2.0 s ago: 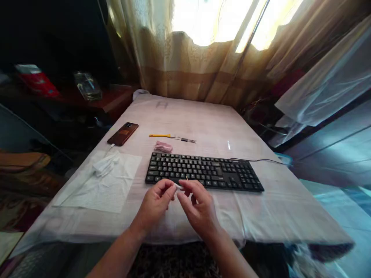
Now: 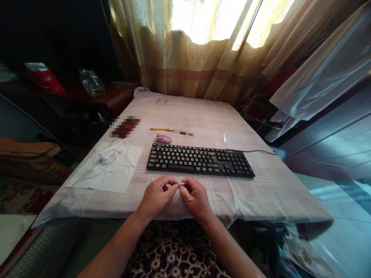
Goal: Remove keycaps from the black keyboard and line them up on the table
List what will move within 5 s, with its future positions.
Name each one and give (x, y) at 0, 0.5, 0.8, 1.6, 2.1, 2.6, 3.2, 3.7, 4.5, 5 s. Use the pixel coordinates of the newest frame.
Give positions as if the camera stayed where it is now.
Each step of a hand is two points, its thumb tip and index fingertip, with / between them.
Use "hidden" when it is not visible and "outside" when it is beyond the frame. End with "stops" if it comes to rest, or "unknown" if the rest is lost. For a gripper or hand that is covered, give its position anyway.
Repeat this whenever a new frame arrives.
left hand: (177, 186)/(177, 187) (175, 184)/(175, 185) (177, 183)/(176, 185) (177, 180)/(174, 184) (178, 182)/(174, 184) (174, 184)/(176, 183) (176, 178)/(173, 184) (179, 179)/(175, 184) stops
right hand: (181, 186)/(180, 189) (182, 186)/(183, 190) (182, 185)/(183, 190) (182, 188)/(180, 187) (181, 188)/(180, 189) (180, 189)/(175, 182) (180, 188)/(174, 182) (180, 187)/(174, 182) (178, 184)/(175, 192) (178, 185)/(176, 192)

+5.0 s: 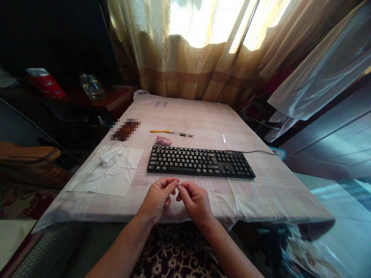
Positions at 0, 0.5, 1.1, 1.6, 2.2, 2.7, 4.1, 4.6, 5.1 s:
small white cleaning swab: (177, 186) (175, 184) (175, 187) (174, 186) (179, 183) (185, 179) hidden hidden hidden
left hand: (180, 182)/(179, 183) (176, 180)/(173, 181) (175, 179)/(171, 184) (173, 177)/(170, 184) (178, 177)/(179, 178) (156, 172)/(155, 167) (116, 169)/(119, 170) (113, 160)/(112, 163) (114, 161)/(112, 161)
right hand: (179, 187)/(176, 194) (180, 188)/(177, 190) (177, 190)/(175, 193) (177, 185)/(175, 191) (182, 182)/(179, 182) (187, 178)/(185, 180) (170, 174)/(169, 176) (192, 176)/(189, 178) (195, 177)/(192, 181)

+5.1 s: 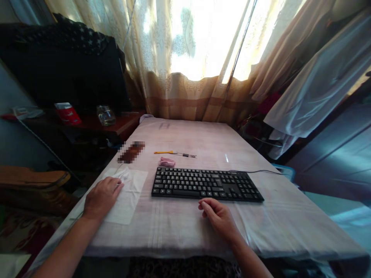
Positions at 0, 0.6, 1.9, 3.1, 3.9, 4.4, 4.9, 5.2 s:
small pink cloth: (167, 162) (167, 162) (163, 159) (154, 171) (152, 189) (156, 178) (154, 186) (155, 186)
left hand: (121, 184)/(119, 184) (154, 185)/(152, 180) (160, 159)/(160, 160) (154, 172)/(156, 170) (151, 194)/(155, 192) (155, 182)/(158, 179) (149, 194)/(154, 186) (151, 196)/(157, 186)
right hand: (202, 202)/(199, 205) (253, 181)/(256, 176) (254, 185)/(252, 185) (254, 187)/(251, 185) (254, 187)/(251, 185) (252, 185)/(250, 183) stops

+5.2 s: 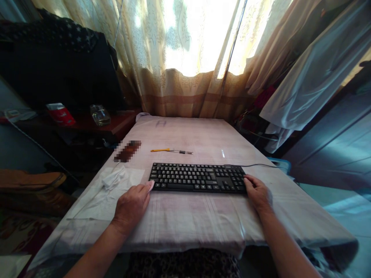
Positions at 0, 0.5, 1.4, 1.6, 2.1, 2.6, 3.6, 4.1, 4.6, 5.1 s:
small pink cloth: (151, 184) (174, 186) (169, 163) (174, 164) (207, 174) (220, 179) (241, 173) (235, 172) (224, 158) (203, 146)
left hand: (147, 193)/(153, 184) (173, 195)/(177, 188) (166, 167)/(169, 165) (172, 166)/(173, 166) (198, 175)/(195, 176) (193, 186)/(190, 188) (163, 179)/(158, 166) (166, 186)/(160, 169) (166, 186)/(160, 169) (155, 162)/(155, 159)
right hand: (245, 179)/(243, 177) (245, 180)/(242, 178) (245, 179)/(241, 177) (245, 179)/(241, 177) (232, 181)/(229, 174) (217, 182)/(213, 179) (232, 177)/(227, 176) (230, 178)/(224, 173) (216, 161)/(215, 162) (203, 149)/(203, 150)

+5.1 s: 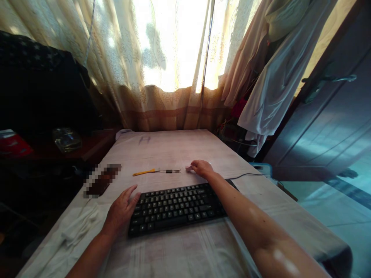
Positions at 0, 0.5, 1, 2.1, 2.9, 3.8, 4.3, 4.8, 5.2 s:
wire keycap puller with black handle: (169, 171) (169, 171) (173, 172) (194, 165) (192, 168) stops
phone in brown case: (103, 181) (103, 181) (103, 181) (103, 181) (108, 176) (104, 176) (105, 174) (113, 176) (113, 178)
left hand: (137, 193)/(137, 187) (136, 189)/(140, 188) (138, 191)/(142, 189) (137, 187)/(137, 196) (116, 178)/(103, 177) (107, 170)/(109, 173) (106, 169)/(110, 174) (119, 179)/(111, 174) (123, 178)/(115, 174)
right hand: (191, 166)/(191, 167) (179, 167)/(177, 166) (177, 173)/(178, 173) (189, 169)/(190, 166) (188, 172)/(189, 170) stops

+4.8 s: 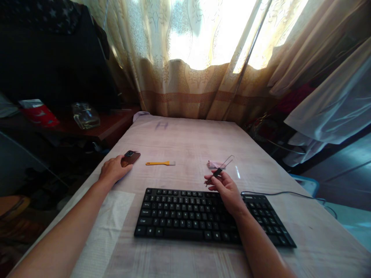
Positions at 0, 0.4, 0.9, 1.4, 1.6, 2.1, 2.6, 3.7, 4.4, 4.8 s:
wire keycap puller with black handle: (217, 171) (217, 172) (220, 172) (225, 173) (224, 174) (230, 171) (200, 179) (182, 197) (173, 196) (172, 195)
phone in brown case: (126, 161) (125, 163) (122, 167) stops
left hand: (132, 165)/(125, 158) (135, 164)/(128, 159) (145, 189)/(148, 185) (139, 243)/(149, 189) (140, 242)/(150, 189) (149, 241)/(156, 188) (148, 198)/(154, 193) (152, 200)/(157, 199) stops
right hand: (212, 176)/(212, 173) (210, 176)/(211, 172) (213, 175)/(214, 172) (214, 175)/(216, 171) (213, 176)/(216, 171) (219, 174)/(221, 170) (191, 184)/(192, 181) (173, 199)/(173, 196) (166, 201)/(164, 196) (167, 199)/(163, 196)

